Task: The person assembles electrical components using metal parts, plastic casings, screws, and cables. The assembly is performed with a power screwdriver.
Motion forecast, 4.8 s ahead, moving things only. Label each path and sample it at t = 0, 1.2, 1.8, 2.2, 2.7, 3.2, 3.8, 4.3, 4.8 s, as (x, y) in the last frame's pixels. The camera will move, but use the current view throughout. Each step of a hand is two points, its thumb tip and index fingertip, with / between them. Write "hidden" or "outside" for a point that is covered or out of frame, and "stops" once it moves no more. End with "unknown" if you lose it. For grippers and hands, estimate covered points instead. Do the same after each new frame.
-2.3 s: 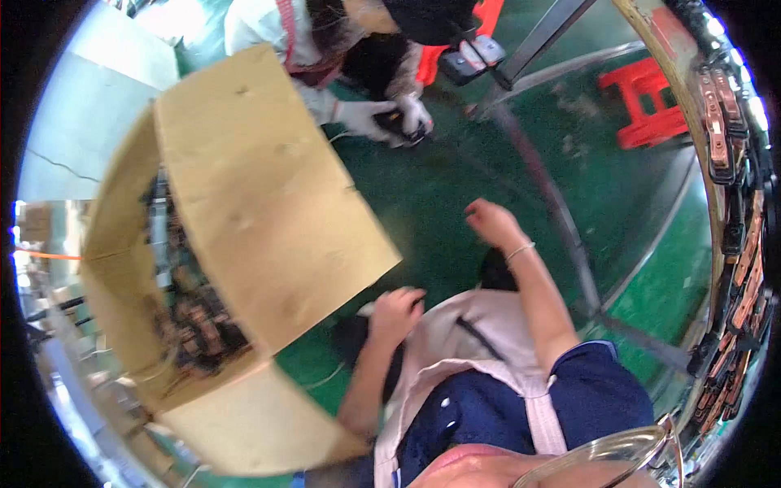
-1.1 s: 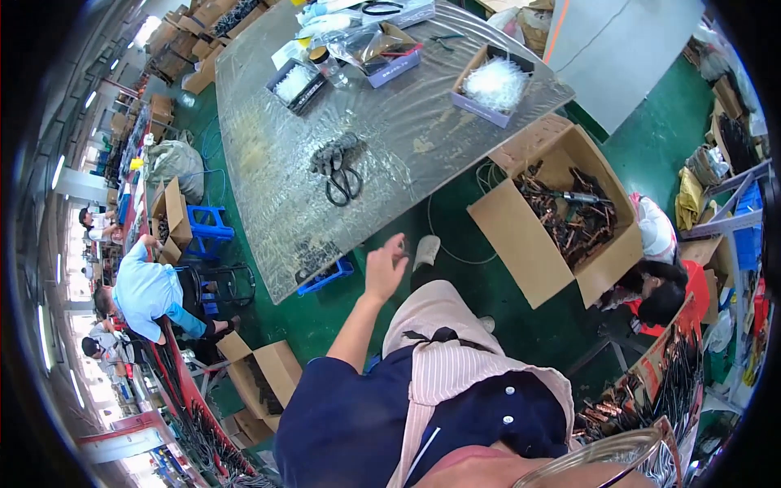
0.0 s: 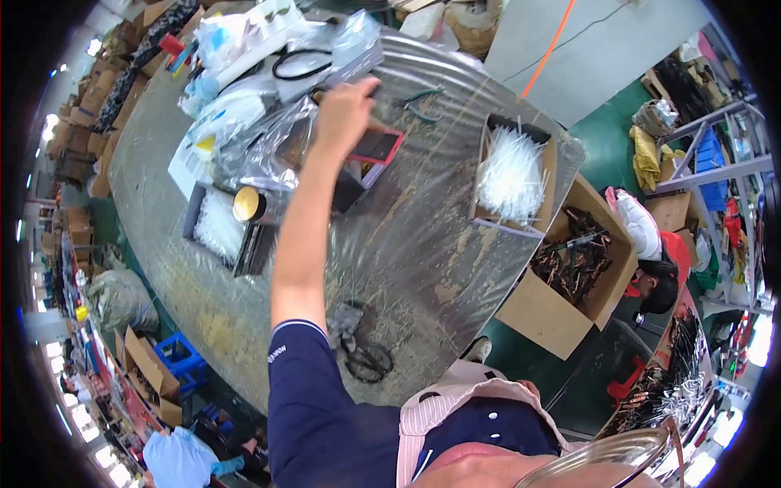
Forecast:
white work glove: hidden (618, 451) (618, 451) (618, 451) (618, 451) (619, 446) (635, 463) (626, 402) (622, 397)
left hand: (373, 101)/(378, 82) (535, 386)/(543, 375) (580, 387)/(587, 382) (577, 354)/(585, 345) (566, 378)/(573, 373) (578, 389)/(588, 385) (612, 393)/(630, 387) (621, 428)/(628, 418) (618, 410)/(627, 410)
right hand: (523, 382)/(519, 382) (515, 428)/(521, 422) (514, 435)/(516, 432) (545, 436)/(548, 433) (547, 434)/(548, 429) (613, 458)/(622, 452) (632, 477)/(640, 479) (619, 428)/(621, 418) (607, 417)/(614, 410)

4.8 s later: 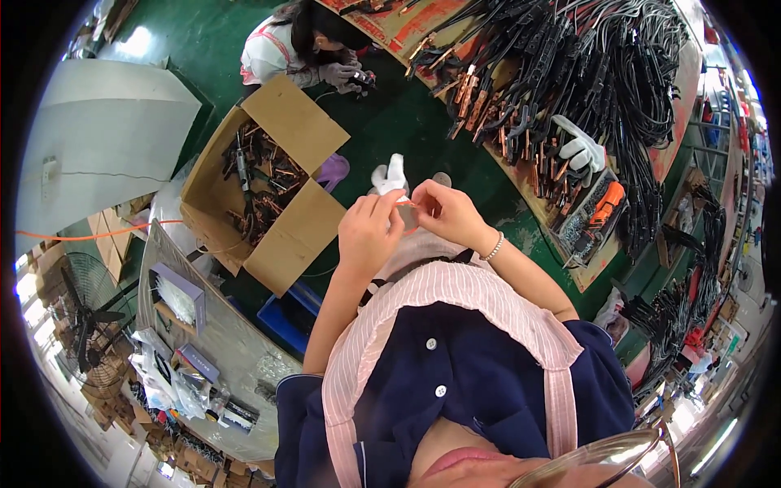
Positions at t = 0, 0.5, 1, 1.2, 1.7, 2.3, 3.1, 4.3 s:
white work glove: (390, 183) (417, 184) (410, 168) (378, 169) (363, 186) (326, 174) hidden hidden
left hand: (394, 212)/(402, 193) (412, 217)/(410, 212) (398, 222)/(401, 205) (375, 197)/(375, 169) (340, 166)/(382, 147) (309, 148)/(313, 135) (394, 176)/(375, 160) (423, 210)/(410, 200)
right hand: (420, 215)/(416, 197) (391, 215)/(390, 192) (380, 229)/(363, 225) (364, 232)/(347, 224) (360, 248)/(334, 244) (339, 238)/(319, 236) (382, 227)/(369, 214) (377, 236)/(379, 231)

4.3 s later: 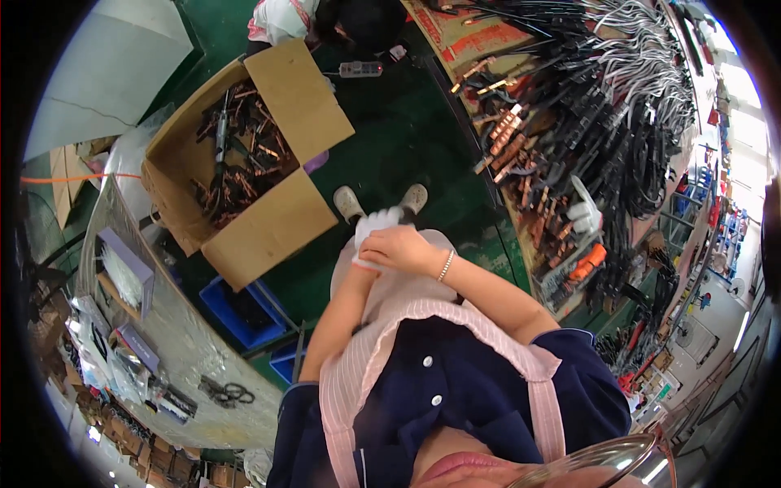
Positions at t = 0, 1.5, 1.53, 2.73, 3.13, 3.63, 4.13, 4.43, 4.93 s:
white work glove: (585, 211) (585, 211) (585, 211) (585, 211) (585, 211) (585, 211) (585, 211) (585, 211) (570, 203)
left hand: (412, 230)/(399, 216) (394, 178)/(388, 156) (393, 179)/(387, 156) (458, 214)/(468, 184) (421, 235)/(428, 225) (425, 238)/(426, 227) (520, 197)/(523, 172) (552, 146)/(547, 93) (459, 165)/(456, 120)
right hand: (368, 255)/(370, 250) (379, 124)/(371, 112) (378, 125)/(370, 113) (397, 253)/(416, 243) (440, 258)/(445, 246) (455, 258)/(458, 252) (483, 241)/(493, 232) (514, 228)/(502, 224) (583, 223)/(586, 224)

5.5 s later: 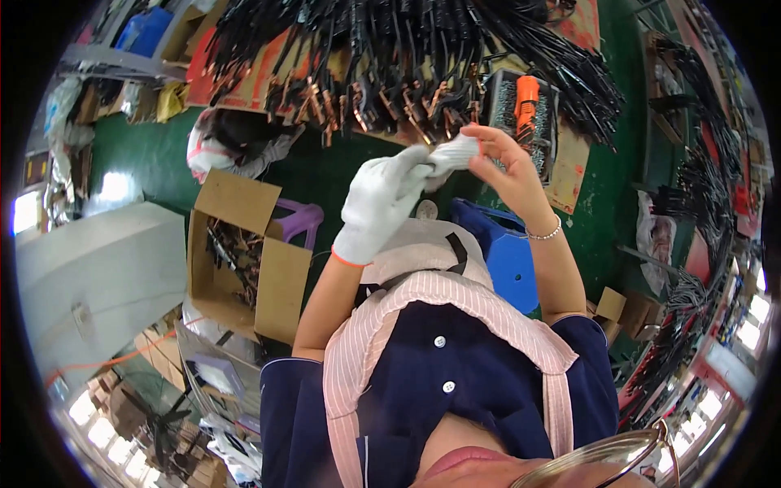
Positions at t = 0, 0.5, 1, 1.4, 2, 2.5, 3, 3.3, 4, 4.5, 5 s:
white work glove: (449, 156) (352, 242) (302, 268) (311, 260) (344, 263) (344, 224) (393, 201) hidden hidden hidden hidden
left hand: (433, 190)/(429, 158) (304, 240)/(293, 229) (306, 275)/(302, 272) (341, 274)/(344, 270) (374, 288)/(373, 281) (359, 270)/(359, 265) (412, 258)/(414, 251) (435, 246)/(435, 241) (425, 207)/(421, 202) (544, 139)/(541, 126) (474, 160)/(479, 144)
right hand: (464, 169)/(460, 138) (381, 236)/(368, 198) (311, 273)/(306, 258) (325, 273)/(308, 257) (341, 255)/(331, 244) (344, 199)/(331, 194) (384, 171)/(357, 173) (457, 140)/(428, 145) (371, 213)/(375, 205) (535, 186)/(539, 172) (566, 166)/(580, 162)

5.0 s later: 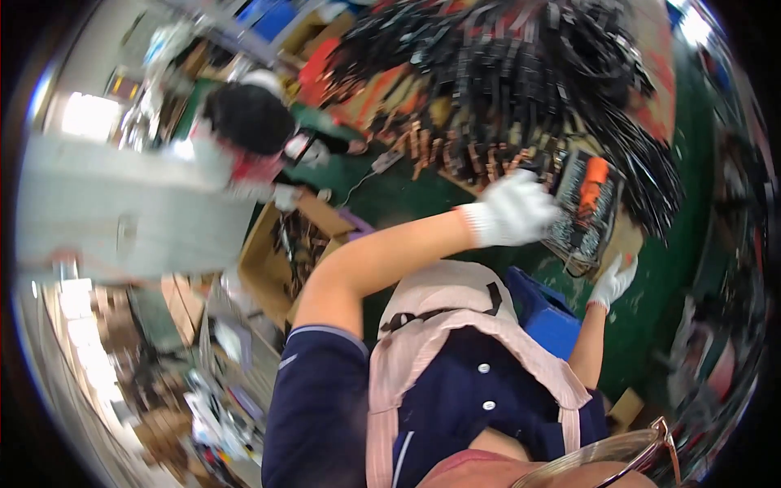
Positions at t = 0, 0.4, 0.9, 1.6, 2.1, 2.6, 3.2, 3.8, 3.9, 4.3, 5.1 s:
orange power screwdriver: (591, 190) (591, 190) (591, 190) (591, 190) (591, 190) (591, 190) (591, 190) (591, 190) (591, 190) (601, 201) (614, 213)
left hand: (539, 226)/(547, 213) (434, 131)/(435, 111) (419, 134)/(415, 115) (415, 131)/(414, 112) (418, 130)/(418, 118) (445, 140)/(441, 127) (425, 126)/(421, 118) (438, 120)/(433, 111) (434, 120)/(429, 110) (464, 135)/(462, 115) (553, 202)/(544, 187)
right hand: (621, 256)/(635, 255) (613, 266)/(620, 266) (610, 267)/(620, 268) (615, 264)/(627, 265) (607, 269)/(618, 271) (618, 282)/(626, 284) (597, 275)/(605, 267) (608, 265)/(616, 258) (620, 253)/(630, 249) (592, 206)/(617, 198) (603, 217)/(635, 209)

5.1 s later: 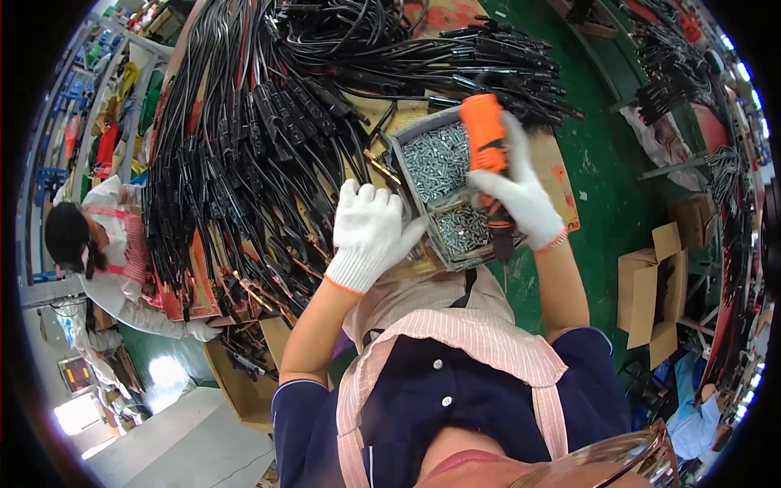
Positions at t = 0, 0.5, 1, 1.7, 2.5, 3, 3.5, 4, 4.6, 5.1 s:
orange power screwdriver: (488, 159) (463, 154) (453, 130) (453, 130) (453, 130) (453, 130) (453, 130) (453, 130) (453, 130) (457, 138)
black cable with copper clamp: (348, 201) (300, 231) (237, 239) (238, 259) stops
copper clamp cable with black casing: (382, 165) (382, 165) (382, 165) (377, 152) (347, 200) (360, 194) (366, 184) (345, 192) (345, 182) (403, 178)
left hand: (415, 220)/(391, 216) (329, 239)/(311, 234) (260, 249)/(247, 253) (391, 162)/(379, 155) (354, 209)/(336, 205) (326, 197)/(319, 164) (329, 193)/(316, 162) (305, 166)/(290, 143) (316, 174)/(303, 153) (437, 203)/(430, 179)
right hand: (481, 179)/(508, 122) (473, 167)/(485, 124) (395, 123)/(385, 112) (393, 107)/(381, 84) (326, 93)/(322, 110) (329, 123)/(329, 133) (331, 97)/(335, 109) (305, 103)/(315, 112) (304, 103)/(313, 107) (458, 167)/(466, 125)

